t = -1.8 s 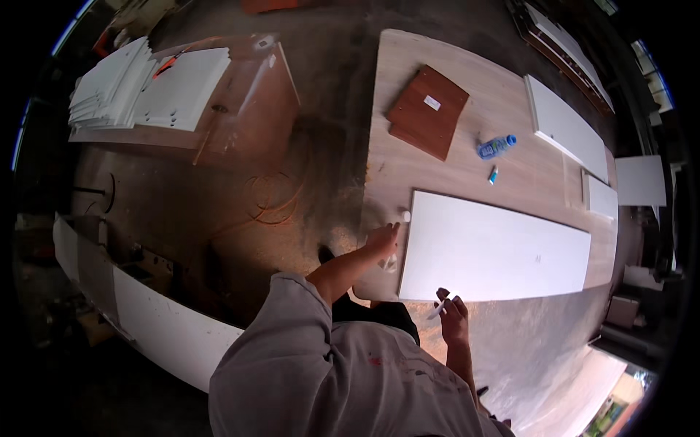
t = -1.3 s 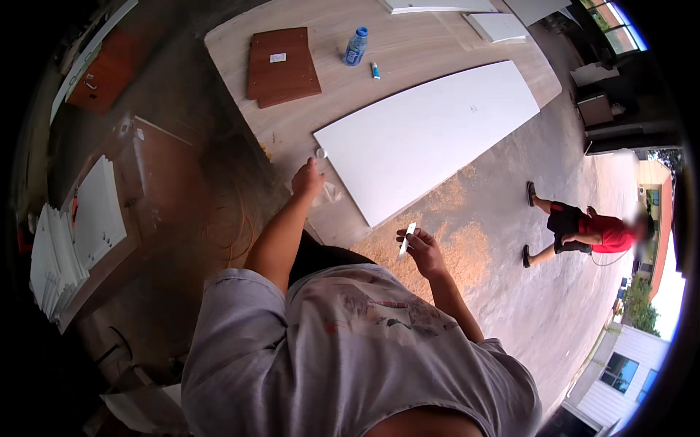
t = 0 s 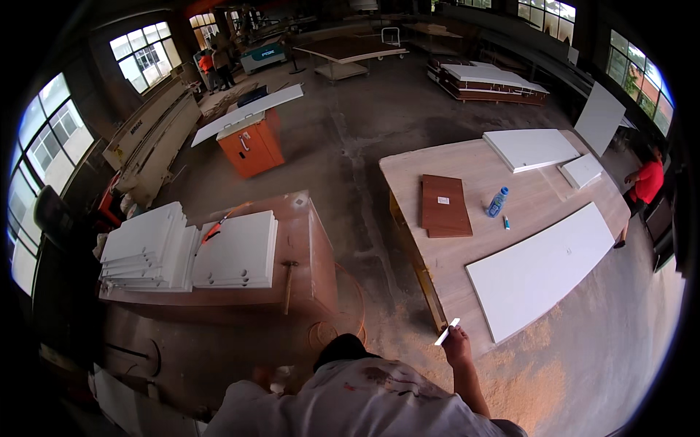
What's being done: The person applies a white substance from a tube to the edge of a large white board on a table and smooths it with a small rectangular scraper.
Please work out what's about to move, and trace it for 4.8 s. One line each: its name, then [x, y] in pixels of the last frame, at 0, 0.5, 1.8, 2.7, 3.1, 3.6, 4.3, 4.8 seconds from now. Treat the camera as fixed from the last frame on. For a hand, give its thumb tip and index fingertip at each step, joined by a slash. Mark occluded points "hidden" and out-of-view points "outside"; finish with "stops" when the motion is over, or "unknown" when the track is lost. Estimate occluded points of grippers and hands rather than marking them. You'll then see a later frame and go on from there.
crumpled whitish plastic wrap with a small round white lid: [281, 378] [276, 406] [146, 345] [129, 278] hidden hidden hidden hidden
small rectangular metal scraper blade: [446, 332] [342, 322] [124, 281] [126, 285] [143, 299] [181, 343] [320, 395] [441, 364]
left hand: [279, 369]/[276, 370] [268, 394]/[265, 398] [140, 337]/[142, 341] [123, 280]/[127, 280] [147, 310]/[149, 313] [192, 310]/[193, 310] [295, 308]/[299, 307] [393, 265]/[400, 262]
right hand: [455, 328]/[456, 331] [348, 317]/[353, 320] [125, 281]/[125, 279] [124, 290]/[126, 287] [140, 306]/[142, 303] [178, 345]/[180, 345] [316, 396]/[322, 394] [435, 369]/[437, 365]

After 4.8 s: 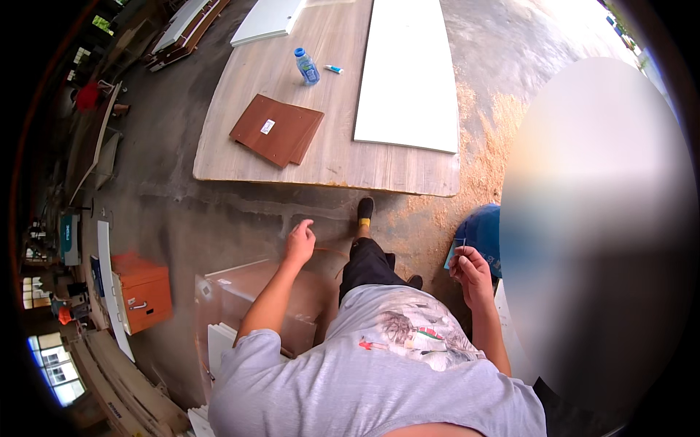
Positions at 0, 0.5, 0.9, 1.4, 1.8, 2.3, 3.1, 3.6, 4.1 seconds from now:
small rectangular metal scraper blade: [463, 248] [419, 208] [390, 183] [361, 160] [339, 151] [363, 152] [368, 145] stops
small blue and white tube: [335, 69] [340, 66] [355, 140] [342, 170] [323, 170] [337, 151] [355, 146] stops
small white pointed tube cap: hidden hidden [356, 140] [350, 135] [346, 131] [340, 127] stops
left hand: [314, 231]/[314, 220] [353, 77]/[345, 72] [352, 150]/[350, 142] [349, 174]/[344, 169] [321, 163]/[330, 170] [340, 151]/[343, 158] [359, 147]/[357, 156] stops
right hand: [464, 258]/[461, 252] [422, 197]/[425, 193] [370, 137]/[372, 139] [352, 164]/[356, 168] [345, 158]/[345, 153] [362, 156]/[355, 159] [376, 145]/[370, 146] stops

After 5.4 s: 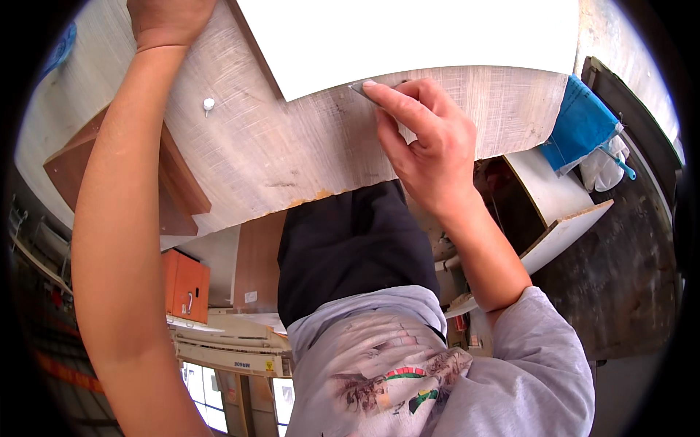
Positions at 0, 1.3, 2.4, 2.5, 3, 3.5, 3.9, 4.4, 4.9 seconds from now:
small rectangular metal scraper blade: [360, 88] [352, 86] [339, 92] [333, 91] [326, 96] [314, 98] [306, 102] [300, 105] [298, 103]
right hand: [389, 116]/[379, 92] [381, 119]/[373, 95] [367, 122]/[358, 98] [363, 124]/[352, 99] [355, 126]/[343, 102] [347, 130]/[335, 105] [341, 132]/[327, 109] [335, 131]/[318, 109] [332, 130]/[317, 109]

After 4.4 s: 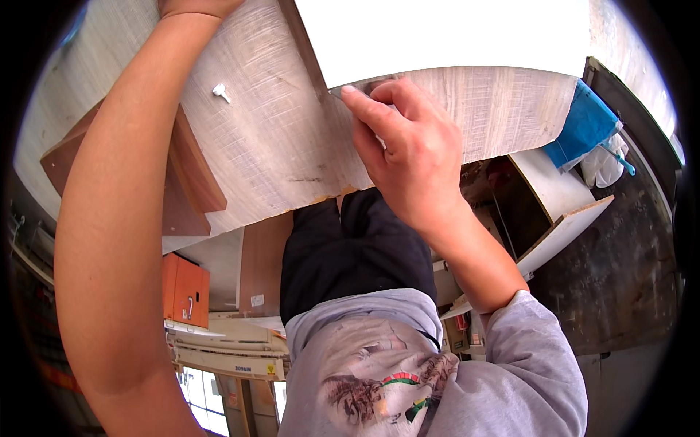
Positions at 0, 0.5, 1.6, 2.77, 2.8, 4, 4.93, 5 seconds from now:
small rectangular metal scraper blade: [337, 93] [335, 91] [397, 77] [413, 75] [415, 73] [432, 72] [447, 72] [447, 71]
right hand: [371, 122]/[359, 97] [369, 121]/[357, 97] [425, 110]/[419, 86] [439, 102]/[434, 81] [440, 101]/[435, 81] [454, 100]/[451, 80] [467, 98]/[465, 79] [467, 98]/[466, 79]

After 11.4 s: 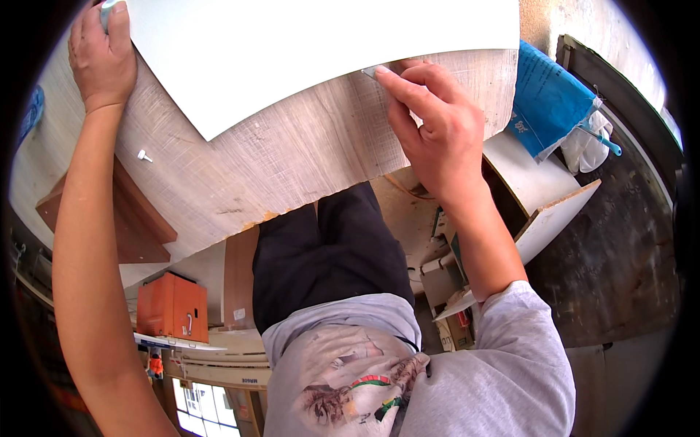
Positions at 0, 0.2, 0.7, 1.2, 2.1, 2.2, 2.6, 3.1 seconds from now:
small rectangular metal scraper blade: [371, 72] [372, 71] [380, 74] [384, 73] [393, 67] [393, 62] [397, 62] [422, 57]
right hand: [400, 99]/[390, 76] [402, 99]/[390, 77] [408, 97]/[400, 76] [412, 99]/[403, 76] [421, 96]/[413, 73] [422, 95]/[415, 70] [425, 93]/[419, 68] [446, 88]/[441, 64]

